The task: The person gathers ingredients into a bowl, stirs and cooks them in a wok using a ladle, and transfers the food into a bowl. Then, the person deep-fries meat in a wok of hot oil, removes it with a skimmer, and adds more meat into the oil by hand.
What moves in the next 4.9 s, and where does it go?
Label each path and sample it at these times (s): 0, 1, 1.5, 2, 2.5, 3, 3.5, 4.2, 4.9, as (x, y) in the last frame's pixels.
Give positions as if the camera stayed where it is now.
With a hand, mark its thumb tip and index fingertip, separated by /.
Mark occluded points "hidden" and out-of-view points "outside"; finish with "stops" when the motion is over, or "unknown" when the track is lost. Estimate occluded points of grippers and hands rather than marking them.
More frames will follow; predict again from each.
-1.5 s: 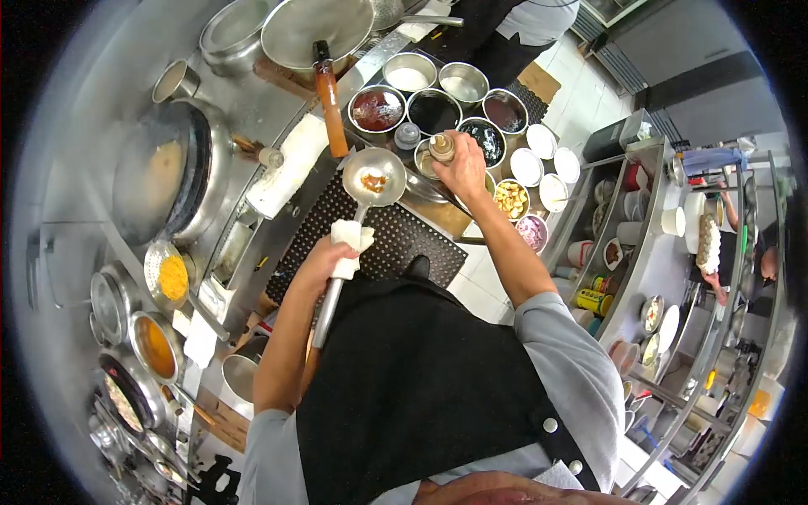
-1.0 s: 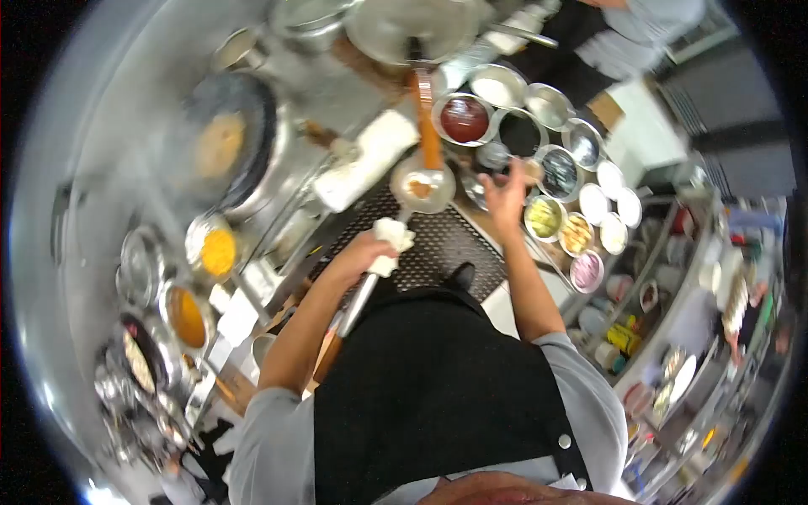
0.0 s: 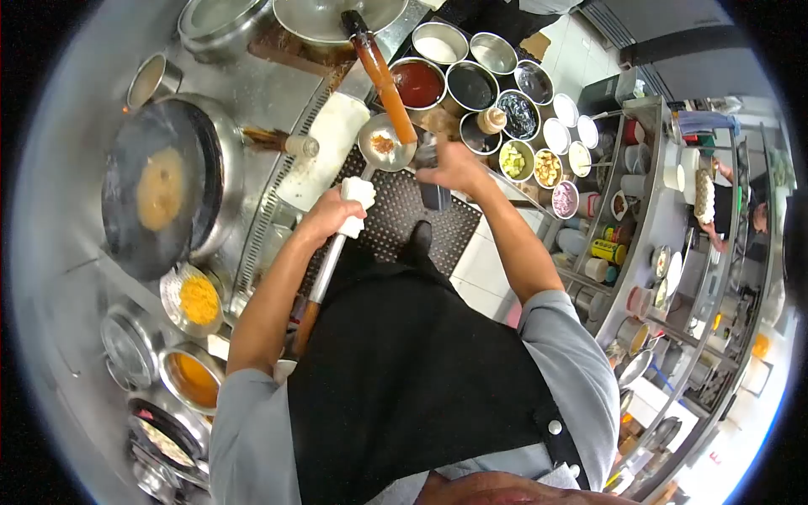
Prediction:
steel ladle with wooden handle: (361, 184) (409, 203) (361, 219) (239, 239) (168, 226) (179, 155) (173, 171) (171, 216) (160, 187)
folded white cloth: (357, 199) (407, 218) (363, 240) (209, 214) (187, 283) (185, 263) (188, 274) (264, 362) (192, 251)
dark sauce bottle: (432, 177) (465, 214) (452, 109) (455, 116) stops
black wok: (157, 189) (157, 189) (157, 189) (157, 189) (157, 189) (153, 200) (137, 210) (129, 245) (136, 216)
left hand: (362, 209)/(367, 196) (416, 226)/(416, 213) (370, 246)/(371, 237) (197, 208)/(210, 199) (170, 284)/(181, 269) (178, 253)/(179, 253) (168, 273)/(176, 266) (247, 358)/(249, 349) (180, 249)/(183, 244)
right hand: (422, 172)/(437, 142) (450, 207)/(455, 184) (439, 116)/(457, 91) (268, 269)/(259, 270) (195, 238)/(185, 228) (203, 168)/(183, 143) (202, 199)/(189, 181) (221, 237)/(193, 211) (209, 205)/(182, 174)

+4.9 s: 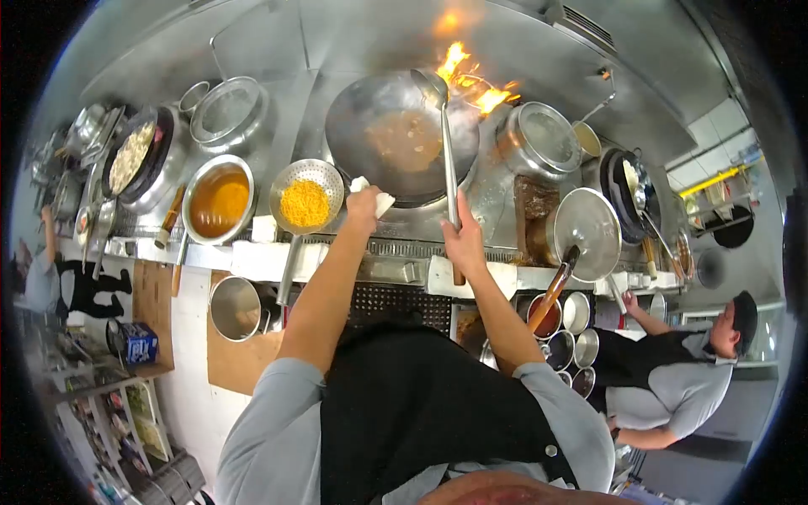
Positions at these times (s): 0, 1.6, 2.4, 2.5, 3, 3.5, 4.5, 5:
steel ladle with wooden handle: (449, 170) hidden hidden hidden (430, 298) (470, 312) (398, 333) (338, 372)
folded white cloth: (375, 197) outside hidden hidden hidden (353, 245) outside outside
black wok: (403, 136) (377, 226) stops
small steel ingredient bowl: hidden outside outside outside outside (371, 269) outside outside
left hand: (377, 185)/(378, 185) outside outside outside outside (345, 261)/(340, 241) outside outside
right hand: (446, 221)/(463, 190) (373, 340)/(372, 318) (380, 328)/(384, 313) (390, 315)/(394, 302) (432, 328)/(437, 299) (482, 361)/(489, 330) (386, 342)/(391, 351) (322, 366)/(336, 378)

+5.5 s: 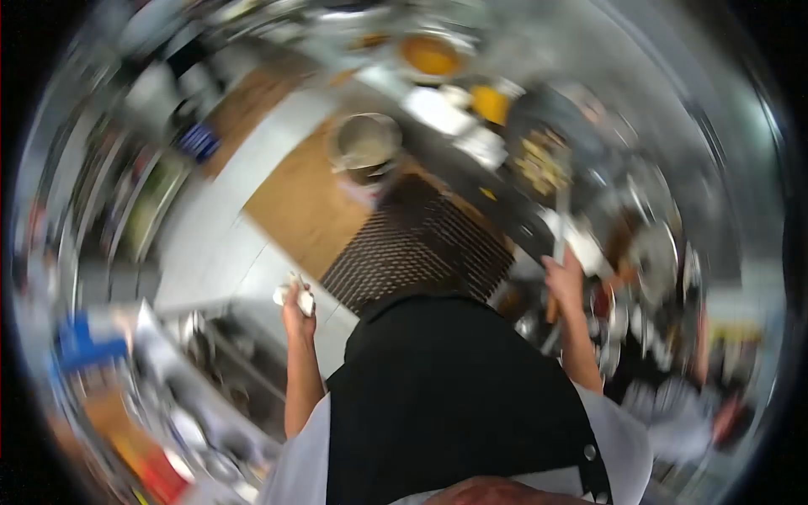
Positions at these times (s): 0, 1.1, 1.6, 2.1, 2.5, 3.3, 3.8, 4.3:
steel ladle with wooden handle: (561, 227) (645, 150) (644, 144) (666, 201) (671, 173) (649, 187) (633, 188) (625, 216)
folded white cloth: (298, 298) (555, 131) (557, 124) (547, 124) (550, 134) (531, 149) (504, 132) (572, 182)
black wok: (553, 149) (576, 114) stops
left hand: (295, 287)/(295, 279) (561, 131)/(559, 127) (562, 124)/(559, 120) (553, 123)/(550, 123) (557, 144)/(552, 135) (536, 160)/(529, 150) (509, 143)/(506, 129) (569, 189)/(577, 179)
right hand: (549, 253)/(555, 242) (638, 158)/(645, 158) (648, 155)/(645, 156) (650, 201)/(657, 204) (669, 174)/(668, 175) (643, 196)/(642, 195) (618, 195)/(632, 197) (610, 227)/(620, 230)

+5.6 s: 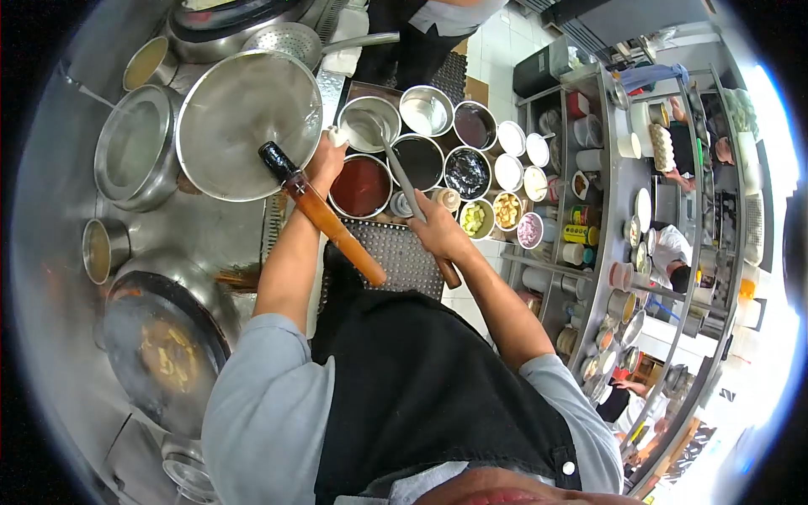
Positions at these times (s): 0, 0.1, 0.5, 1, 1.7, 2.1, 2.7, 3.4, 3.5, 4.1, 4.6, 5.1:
steel ladle with wooden handle: (401, 181) (402, 180) (399, 176) (451, 188) (241, 412) (239, 403) (271, 441) (215, 410) (215, 410) (215, 410) (237, 403) (257, 459)
folded white cloth: (336, 136) (336, 136) (337, 137) (320, 248) (279, 434) (234, 399) (243, 440) (278, 441) (303, 450) (276, 460) (225, 414) (266, 456)
black wok: (164, 357) (164, 357) (164, 357) (164, 357) (164, 357) (164, 359) (178, 390) (163, 378) (163, 378) (163, 378) (169, 383) (212, 440)
left hand: (349, 137)/(334, 132) (348, 137)/(334, 132) (347, 139)/(333, 131) (324, 247)/(313, 237) (262, 447)/(265, 428) (224, 395)/(222, 394) (237, 443)/(238, 435) (266, 442)/(263, 431) (298, 447)/(292, 440) (276, 458)/(270, 450) (215, 412)/(217, 408) (259, 453)/(258, 450)
right hand: (412, 218)/(420, 187) (413, 218)/(420, 190) (412, 215)/(415, 185) (465, 211)/(451, 197) (268, 404)/(253, 394) (289, 381)/(255, 380) (309, 418)/(272, 413) (241, 390)/(226, 378) (177, 363)/(169, 365) unknown

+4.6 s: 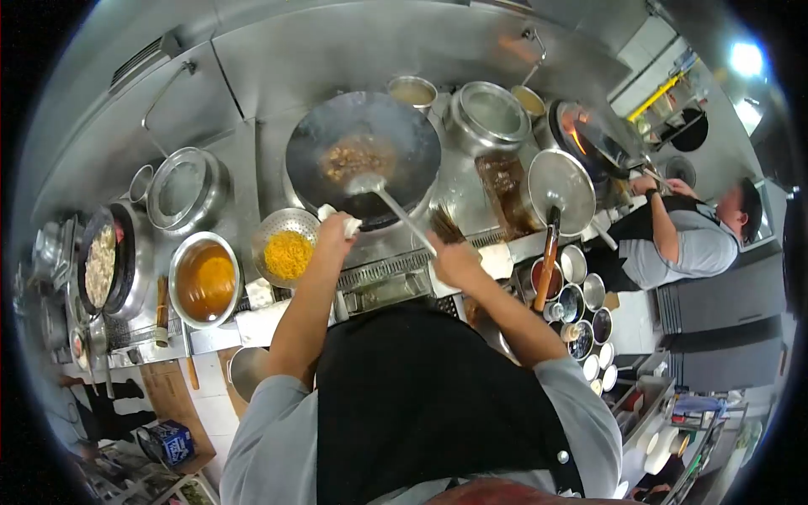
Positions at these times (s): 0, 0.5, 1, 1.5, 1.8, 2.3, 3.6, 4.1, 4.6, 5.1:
steel ladle with wooden handle: (410, 225) (410, 236) (416, 207) (396, 197) (434, 232) (490, 272) (358, 377) (447, 305) (424, 195) (412, 234)
folded white cloth: (341, 221) (331, 263) (333, 240) (333, 258) (345, 272) (385, 331) (312, 452) (395, 351) (360, 247) (347, 224)
black wok: (364, 160) (356, 196) (357, 170) (352, 173) (366, 196) (391, 254) (349, 350) (379, 288) (372, 168) (347, 148)
left hand: (346, 209)/(347, 211) (338, 253)/(337, 253) (339, 231)/(339, 233) (338, 250)/(336, 243) (346, 258)/(346, 258) (386, 317)/(382, 312) (315, 445)/(313, 435) (386, 337)/(396, 340) (362, 239)/(363, 238) (348, 208)/(349, 214)
right hand: (441, 258)/(434, 230) (439, 277)/(430, 243) (432, 258)/(437, 225) (416, 234)/(418, 205) (451, 292)/(456, 259) (495, 318)/(490, 290) (385, 401)/(372, 376) (459, 336)/(462, 304) (446, 231)/(439, 199) (439, 273)/(432, 238)

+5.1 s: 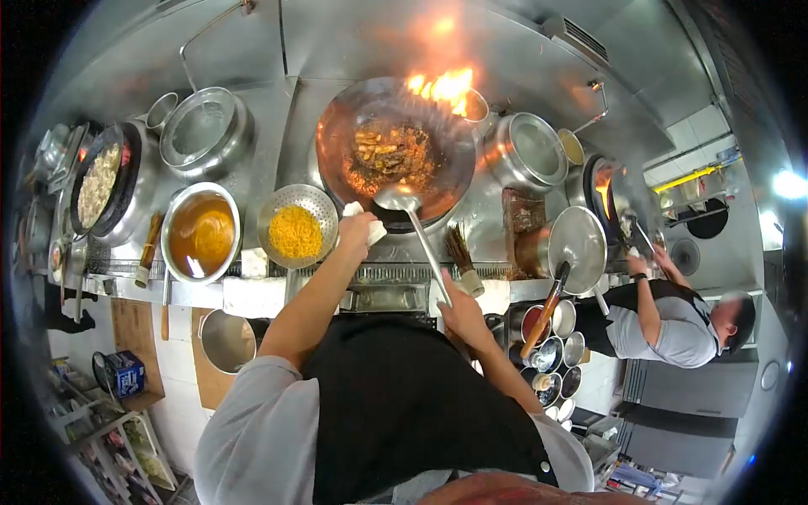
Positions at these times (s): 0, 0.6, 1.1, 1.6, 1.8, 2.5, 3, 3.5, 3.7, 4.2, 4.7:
steel ladle with wooden handle: (431, 256) (487, 274) (512, 380) (420, 497) outside outside outside outside outside outside outside
folded white cloth: (366, 222) (379, 265) (397, 414) (333, 450) (335, 458) outside outside outside outside outside outside
black wok: (395, 151) (443, 227) (489, 401) (431, 480) (420, 499) outside outside outside outside outside outside
left hand: (372, 207)/(370, 213) (381, 253)/(383, 255) (404, 397)/(403, 392) (344, 450)/(344, 447) (343, 462)/(343, 460) outside outside outside outside outside outside
right hand: (443, 300)/(449, 264) (479, 323)/(489, 287) (499, 410)/(508, 381) outside/(418, 497) outside outside outside outside outside outside outside

